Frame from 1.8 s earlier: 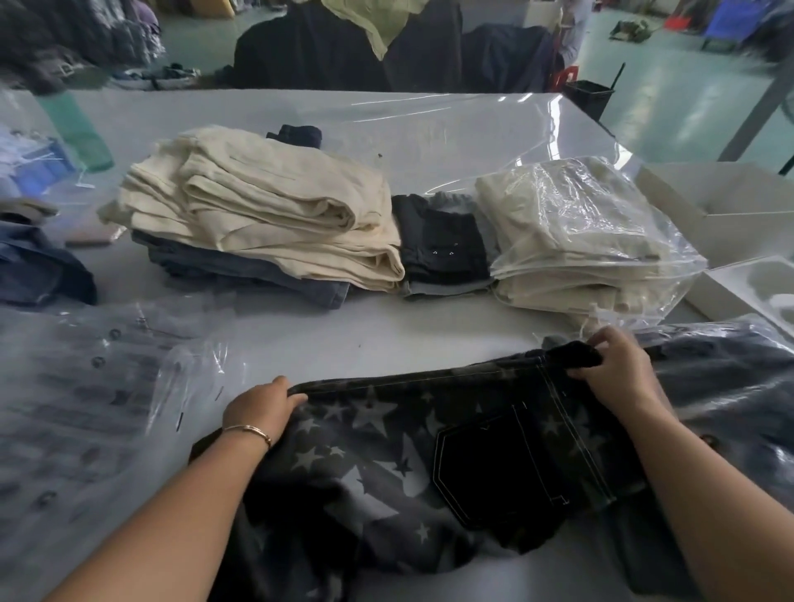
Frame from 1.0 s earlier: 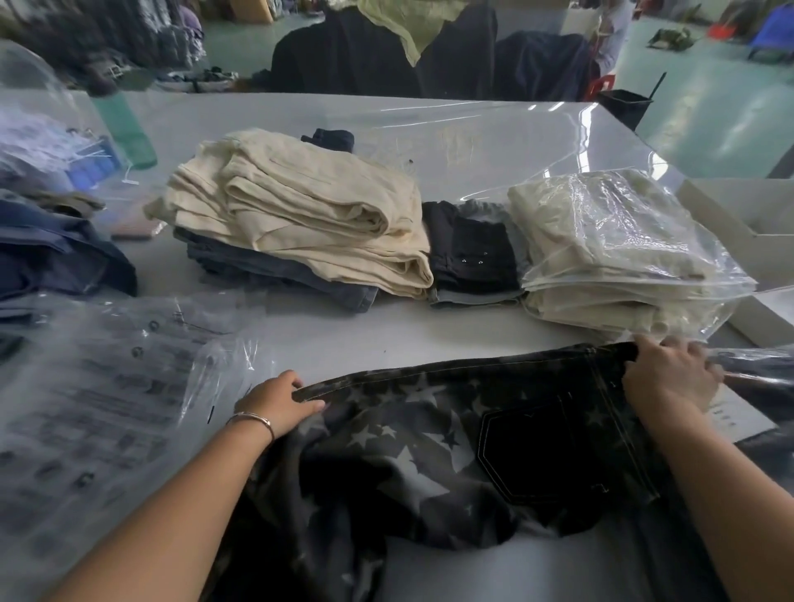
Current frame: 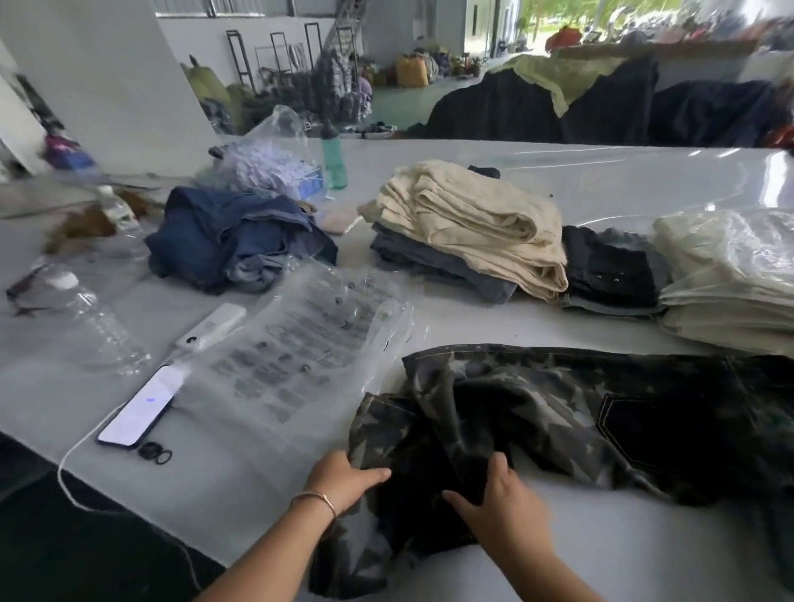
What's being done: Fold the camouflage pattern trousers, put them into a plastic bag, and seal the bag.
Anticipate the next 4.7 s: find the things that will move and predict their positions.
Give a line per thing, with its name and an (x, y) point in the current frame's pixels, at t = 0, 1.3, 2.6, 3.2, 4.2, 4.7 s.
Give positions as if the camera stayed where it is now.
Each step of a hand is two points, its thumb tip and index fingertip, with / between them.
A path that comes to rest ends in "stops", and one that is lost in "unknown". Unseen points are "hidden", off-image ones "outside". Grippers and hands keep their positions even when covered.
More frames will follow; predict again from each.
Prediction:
camouflage star-pattern trousers: (533, 422) (424, 411) (375, 400) (379, 384) (357, 376) (392, 383)
left hand: (388, 469)/(367, 472) (234, 384)/(231, 372) (254, 332)/(245, 338) (266, 328)/(259, 336) (261, 320)/(237, 327) (263, 318)/(254, 324)
right hand: (443, 483)/(485, 471) (393, 424)/(393, 416) (388, 344)/(394, 342) (399, 329)/(413, 337) (434, 354)/(440, 349) (456, 334)/(462, 341)

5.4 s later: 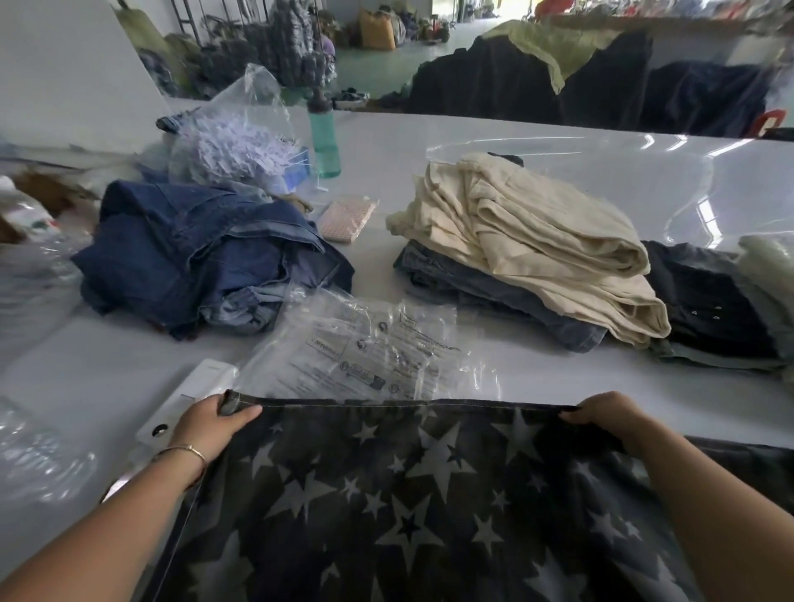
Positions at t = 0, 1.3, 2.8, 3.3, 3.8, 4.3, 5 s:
camouflage star-pattern trousers: (459, 503) (705, 598) (726, 583) (720, 581) outside (594, 569) outside
left hand: (262, 405)/(248, 409) (500, 311)/(506, 316) outside/(597, 581) outside/(616, 587) (497, 559)/(521, 559) (487, 548)/(467, 575) outside/(540, 596)
right hand: (559, 418)/(572, 426) outside outside outside (724, 543)/(700, 469) outside outside

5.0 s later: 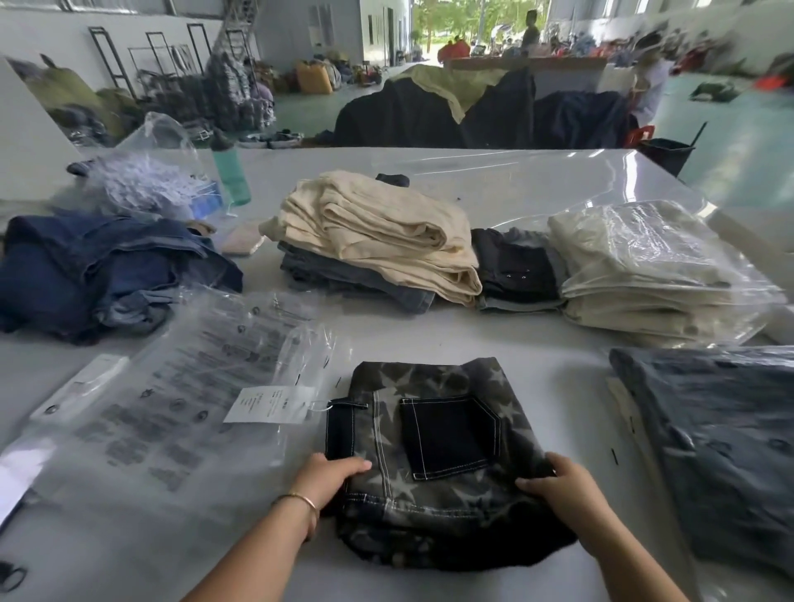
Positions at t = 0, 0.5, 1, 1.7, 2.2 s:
camouflage star-pattern trousers: (440, 462) (448, 478) (420, 463) (407, 466) (409, 466)
left hand: (371, 464)/(343, 468) (390, 488)/(371, 478) (350, 528)/(357, 510) (104, 539)/(120, 527) (234, 457)/(233, 435)
right hand: (516, 488)/(524, 474) (513, 451)/(514, 446) (374, 470)/(442, 437) (387, 482)/(407, 465) (396, 476)/(416, 456)

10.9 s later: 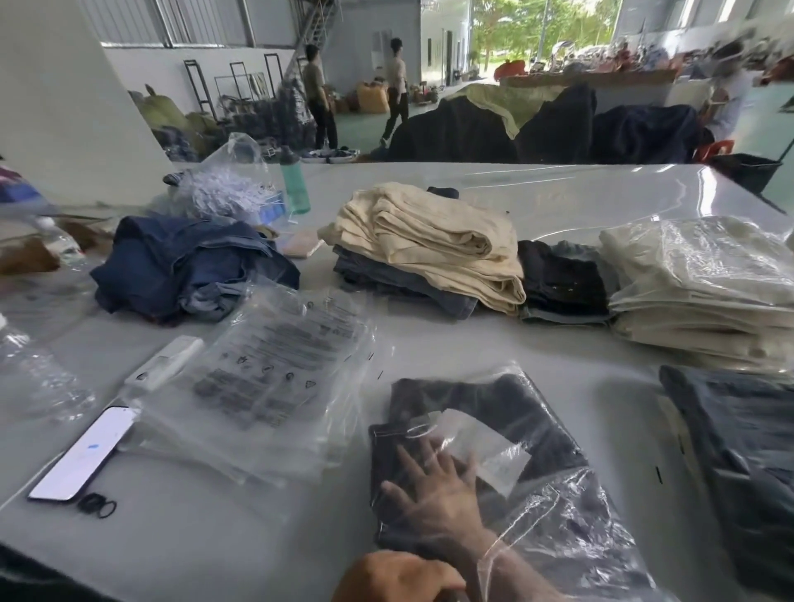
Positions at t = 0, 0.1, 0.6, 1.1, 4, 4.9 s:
camouflage star-pattern trousers: (484, 465) (489, 476) (493, 492) (472, 466) (469, 422) (452, 442)
clear plastic zip bag: (509, 484) (507, 488) (504, 507) (475, 490) (458, 423) (446, 443)
left hand: (456, 563)/(436, 565) (386, 496)/(375, 512) (384, 511)/(397, 536) (356, 499)/(354, 537) (403, 356)/(407, 350) (392, 335)/(400, 349)
right hand: (385, 480)/(396, 440) (393, 474)/(389, 438) (425, 594)/(393, 505) (359, 525)/(354, 460) (397, 394)/(429, 402) (383, 492)/(369, 440)

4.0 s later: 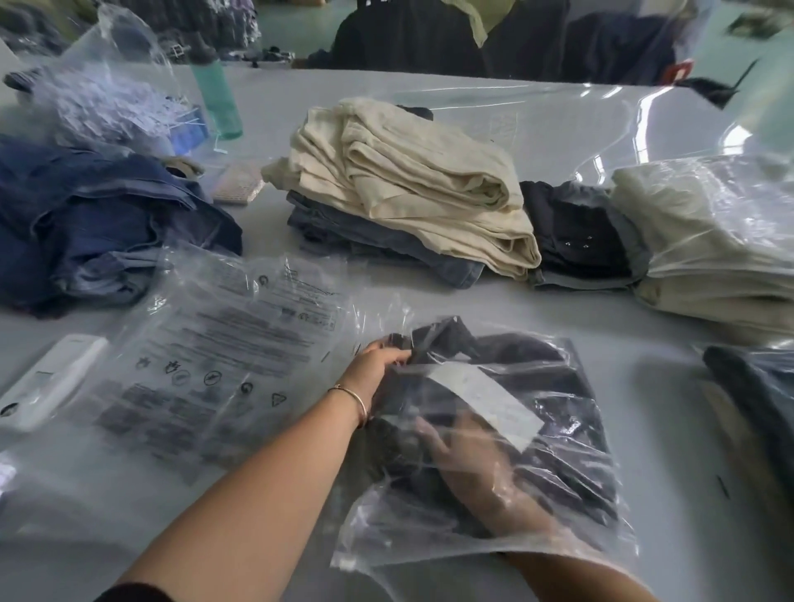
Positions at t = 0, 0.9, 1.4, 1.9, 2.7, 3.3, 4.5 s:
camouflage star-pattern trousers: (490, 428) (469, 453) (469, 454) (475, 454) (477, 445) stops
clear plastic zip bag: (490, 447) (475, 472) (482, 449) (488, 467) (515, 508) (501, 508) (484, 543)
left hand: (407, 356)/(409, 345) (386, 322)/(394, 337) (457, 394)/(447, 353) (474, 388)/(456, 346) (462, 588)/(411, 512) outside/(322, 564) outside
right hand: (411, 422)/(442, 411) (407, 563)/(379, 491) (495, 434)/(542, 394) (460, 498)/(482, 437) outside/(547, 600) outside outside

